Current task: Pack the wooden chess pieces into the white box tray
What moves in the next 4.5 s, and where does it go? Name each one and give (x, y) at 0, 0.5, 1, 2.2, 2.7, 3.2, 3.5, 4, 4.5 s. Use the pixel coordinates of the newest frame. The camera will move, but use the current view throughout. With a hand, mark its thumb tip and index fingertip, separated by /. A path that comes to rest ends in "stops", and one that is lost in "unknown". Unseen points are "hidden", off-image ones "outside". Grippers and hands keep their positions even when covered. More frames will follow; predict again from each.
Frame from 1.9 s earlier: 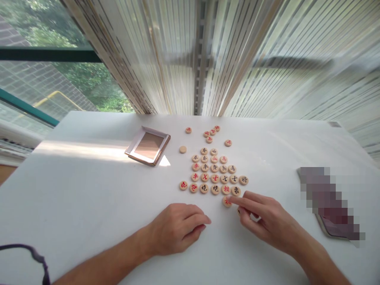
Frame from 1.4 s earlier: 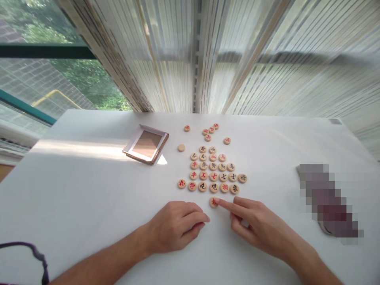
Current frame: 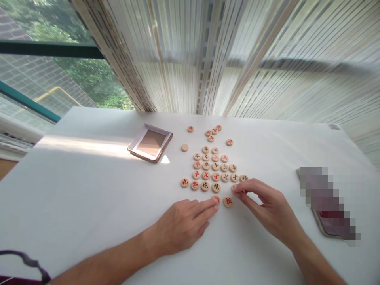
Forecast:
wooden chess piece with black character: (235, 189) (228, 187) stops
left hand: (206, 220)/(218, 209) (206, 221)/(218, 208) (206, 220)/(219, 208) (206, 220)/(218, 209) (197, 188)/(205, 182) unknown
right hand: (238, 193)/(234, 192) (229, 187)/(228, 188) (229, 185)/(230, 188) (244, 194)/(249, 195) (258, 173)/(270, 187) (271, 166)/(282, 183) (267, 165)/(276, 181) (261, 167)/(270, 182) (259, 167)/(265, 181)

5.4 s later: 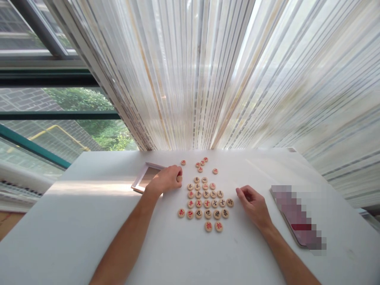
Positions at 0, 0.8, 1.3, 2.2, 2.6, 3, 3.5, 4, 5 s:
wooden chess piece with black character: (179, 178) (200, 183) (199, 181) (203, 177) (204, 180) (203, 179) (208, 174) (207, 173) (204, 177)
left hand: (179, 180)/(181, 179) (201, 191)/(201, 182) (201, 188)/(202, 179) (203, 184)/(207, 175) (205, 184)/(208, 181) (202, 185)/(205, 179) (192, 188)/(178, 197) (189, 194)/(175, 203) (196, 183)/(188, 191)
right hand: (237, 190)/(241, 198) (203, 182)/(208, 184) (203, 179)/(213, 183) (206, 180)/(210, 178) (206, 176)/(210, 179) (206, 176)/(207, 179) (210, 175)/(207, 174) (210, 176)/(208, 173) (202, 183)/(202, 177)

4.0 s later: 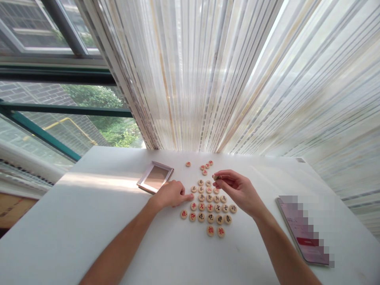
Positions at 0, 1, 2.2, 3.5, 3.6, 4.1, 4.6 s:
wooden chess piece with black character: (215, 177) (211, 181) (206, 181) (210, 179) (209, 179) (210, 178) (210, 181)
left hand: (193, 196)/(179, 204) (202, 186)/(193, 194) (208, 185)/(204, 188) (204, 182)/(205, 178) (207, 184)/(208, 179) (210, 183)/(215, 175) (211, 186)/(217, 181)
right hand: (217, 181)/(215, 177) (209, 187)/(209, 180) (207, 187)/(203, 179) (213, 184)/(209, 175) (212, 185)/(208, 176) (214, 182)/(212, 177) (213, 182)/(212, 182)

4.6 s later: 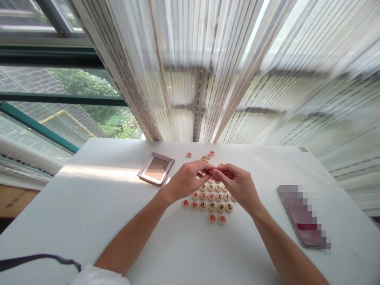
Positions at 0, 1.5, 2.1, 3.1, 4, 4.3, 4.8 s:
wooden chess piece with black character: (211, 171) (195, 177) (189, 187) stops
left hand: (213, 176)/(219, 171) (196, 177)/(195, 179) (190, 187)/(190, 187) (185, 202)/(182, 189) (185, 202)/(179, 189) (184, 207)/(178, 195) (186, 204)/(178, 194)
right hand: (214, 171)/(213, 172) (214, 173)/(212, 172) (216, 172)/(212, 171) (224, 166)/(220, 165) (226, 166)/(222, 164) (231, 176)/(229, 175) (249, 177)/(248, 175)

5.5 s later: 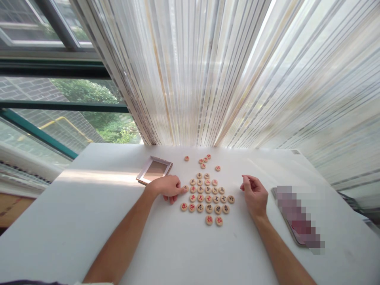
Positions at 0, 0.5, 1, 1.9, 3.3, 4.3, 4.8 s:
wooden chess piece with red character: (186, 158) (186, 158) (187, 157) (187, 179) (181, 193) (214, 232) (216, 232)
left hand: (191, 195)/(176, 197) (186, 186)/(178, 189) (191, 162)/(191, 157) (188, 183)/(189, 178) (183, 199)/(185, 191) (191, 219)/(196, 213) (189, 218)/(195, 216)
right hand: (244, 177)/(243, 177) (244, 177)/(242, 177) (244, 177)/(241, 177) (240, 181)/(238, 180) (236, 187)/(234, 186) (217, 238)/(214, 233) (218, 237)/(216, 231)

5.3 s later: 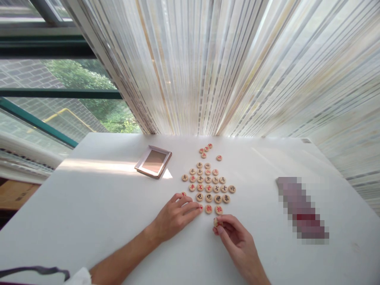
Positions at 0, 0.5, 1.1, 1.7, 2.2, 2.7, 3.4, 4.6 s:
wooden chess piece with red character: (216, 223) (221, 221) (222, 222) (223, 223) (225, 221) (224, 222) (224, 223) (198, 233)
wooden chess piece with red character: (183, 196) (180, 198) (207, 224) (208, 222) stops
left hand: (195, 212)/(202, 211) (177, 206)/(183, 203) (202, 234)/(210, 229) (202, 233)/(210, 227) (201, 231)/(210, 225) (201, 231)/(212, 224) (195, 221)/(203, 217) (197, 238)/(198, 230)
right hand: (220, 227)/(217, 221) (224, 225)/(223, 220) (224, 227)/(225, 220) (226, 226)/(225, 220) (229, 224)/(227, 220) (224, 225)/(225, 219) (226, 223)/(226, 220) (201, 243)/(197, 230)

